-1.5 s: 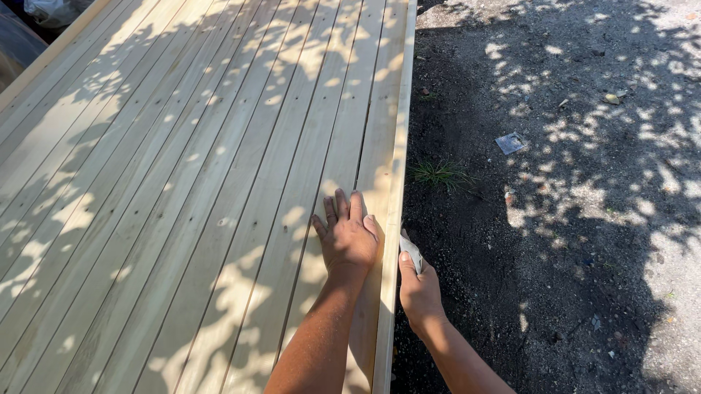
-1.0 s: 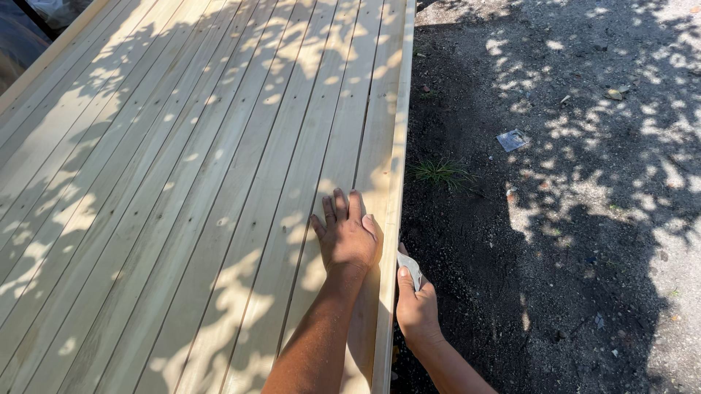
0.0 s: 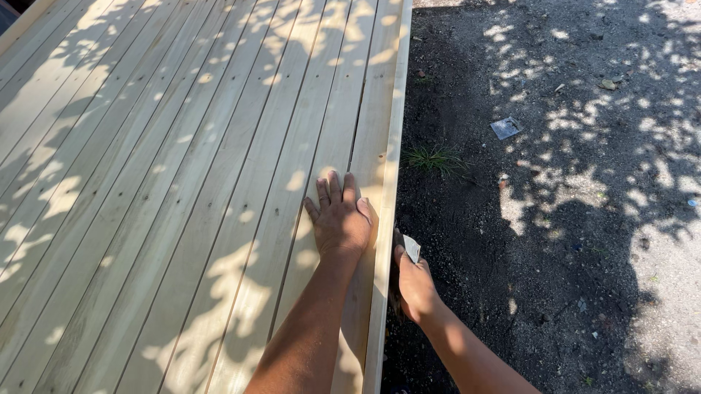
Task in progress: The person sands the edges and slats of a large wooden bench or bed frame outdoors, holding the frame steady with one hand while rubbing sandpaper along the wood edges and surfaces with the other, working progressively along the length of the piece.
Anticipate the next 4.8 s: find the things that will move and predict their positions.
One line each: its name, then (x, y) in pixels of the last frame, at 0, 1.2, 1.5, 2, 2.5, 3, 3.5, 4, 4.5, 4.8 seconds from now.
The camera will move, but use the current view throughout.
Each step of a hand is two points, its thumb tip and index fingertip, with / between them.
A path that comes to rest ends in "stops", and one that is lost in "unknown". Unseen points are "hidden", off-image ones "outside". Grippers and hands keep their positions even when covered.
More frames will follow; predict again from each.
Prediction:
gray sandpaper sheet: (410, 247) (399, 376) (407, 286) (415, 241) (415, 239) (418, 217) (420, 188) (422, 170) (422, 171) (420, 156)
left hand: (361, 200)/(345, 174) (361, 196)/(345, 170) (363, 197)/(345, 170) (378, 178)/(362, 151) stops
right hand: (400, 248)/(392, 257) (388, 361)/(389, 337) (397, 295)/(385, 288) (408, 241)/(393, 244) (405, 226)/(391, 233) (407, 205)/(390, 210) (410, 186)/(390, 191) (415, 178)/(398, 183) (414, 178)/(396, 186) (412, 155)/(390, 166)

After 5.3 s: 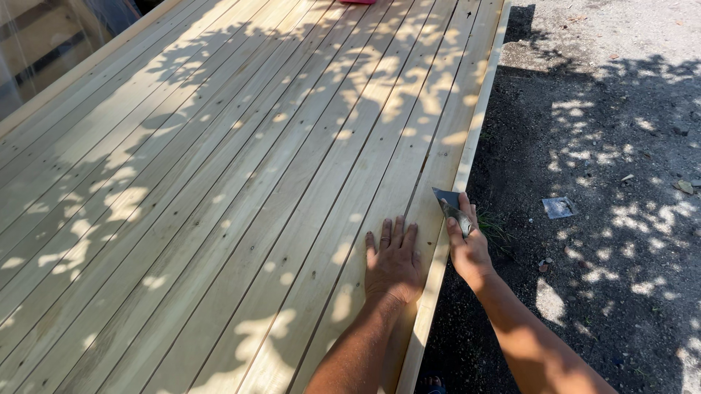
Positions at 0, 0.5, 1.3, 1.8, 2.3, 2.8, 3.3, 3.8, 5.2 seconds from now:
gray sandpaper sheet: (451, 207) (454, 227) (447, 303) (435, 314) (463, 233) (472, 189) (476, 172) (475, 162) (476, 159)
left hand: (417, 252)/(408, 222) (397, 238)/(400, 228) (393, 208)/(400, 204) (400, 202)/(405, 200) (403, 197)/(408, 194) (415, 193)/(414, 173) (423, 186)/(416, 162) (424, 175)/(412, 152) (425, 174)/(413, 150)
right hand: (450, 222)/(462, 198) (434, 245)/(428, 226) (424, 338)/(404, 313) (413, 342)/(393, 327) (435, 249)/(423, 230) (454, 207)/(447, 190) (456, 189)/(452, 173) (455, 175)/(452, 160) (453, 172)/(449, 160)

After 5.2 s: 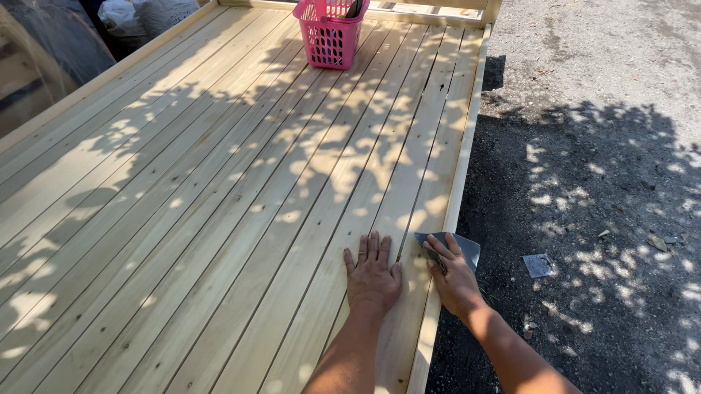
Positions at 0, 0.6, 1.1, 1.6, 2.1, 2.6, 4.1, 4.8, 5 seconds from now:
gray sandpaper sheet: (451, 250) (451, 258) (445, 274) (444, 274) (441, 284) (439, 281) (431, 390) outside (430, 355)
right hand: (427, 263)/(424, 246) (429, 272)/(427, 253) (426, 288)/(423, 266) (425, 289)/(423, 265) (424, 303)/(422, 277) (425, 301)/(423, 276) (430, 354)/(432, 326) outside/(409, 383) (420, 364)/(402, 353)

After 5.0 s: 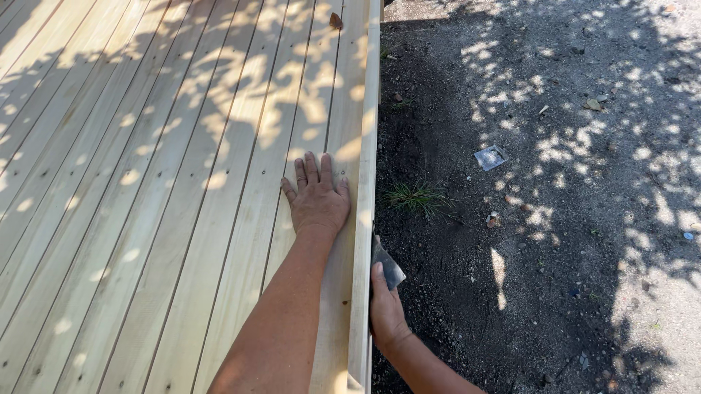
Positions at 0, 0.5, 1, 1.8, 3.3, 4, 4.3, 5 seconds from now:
gray sandpaper sheet: (387, 264) (390, 260) (392, 220) (391, 182) (393, 163) (396, 195) (395, 186) (391, 127)
left hand: (344, 182)/(323, 156) (349, 168)/(331, 143) (352, 170)/(331, 145) (355, 130)/(334, 107) (359, 108)/(335, 87) stops
right hand: (377, 275)/(362, 271) (381, 264)/(369, 269) (388, 224)/(366, 238) (385, 181)/(362, 192) (387, 163)/(369, 176) (389, 182)/(383, 190) (387, 173)/(381, 173) (381, 127)/(378, 125)

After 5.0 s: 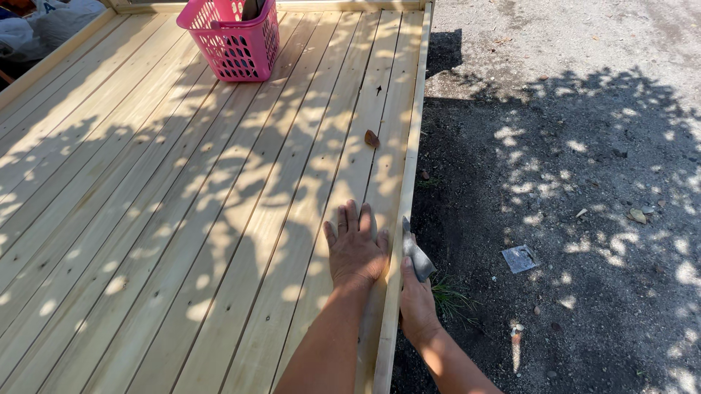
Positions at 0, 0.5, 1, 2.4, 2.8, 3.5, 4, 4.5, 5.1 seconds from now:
gray sandpaper sheet: (417, 257) (421, 237) (422, 229) (427, 235) (426, 235) (422, 309) (422, 320) (424, 290) (419, 220)
left hand: (385, 232)/(362, 205) (385, 235)/(363, 205) (389, 224)/(372, 195) (394, 214)/(374, 187) stops
right hand: (405, 260)/(402, 247) (408, 240)/(400, 234) (407, 235)/(398, 232) (419, 234)/(398, 238) (417, 236)/(394, 240) (415, 295)/(401, 304) (416, 307)/(405, 309) (415, 281)/(411, 282) (411, 225)/(413, 207)

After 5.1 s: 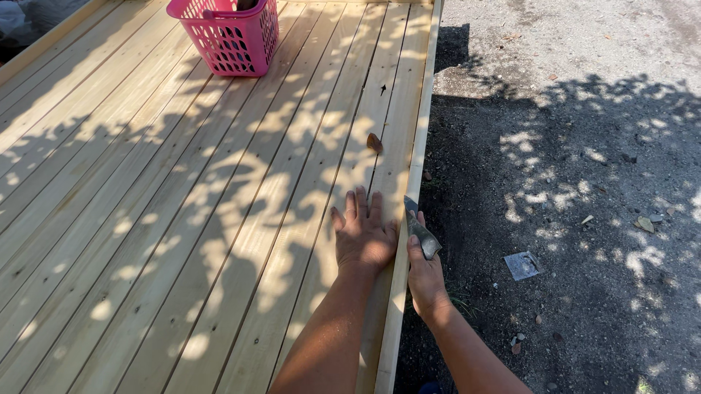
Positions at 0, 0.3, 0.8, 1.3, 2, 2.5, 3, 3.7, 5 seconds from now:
gray sandpaper sheet: (422, 232) (409, 271) (422, 287) (419, 327) (418, 332) (418, 361) (420, 385) (423, 360) outside
left hand: (393, 223)/(374, 192) (369, 211)/(371, 195) (365, 207)/(370, 200) (344, 253)/(355, 230) (349, 252)/(356, 233) (354, 248)/(358, 231) stops
right hand: (413, 238)/(415, 218) (405, 292)/(399, 263) (397, 307)/(387, 280) (387, 349)/(373, 320) (394, 359)/(379, 330) outside/(376, 364) outside/(373, 389) outside/(380, 365) outside/(375, 393)

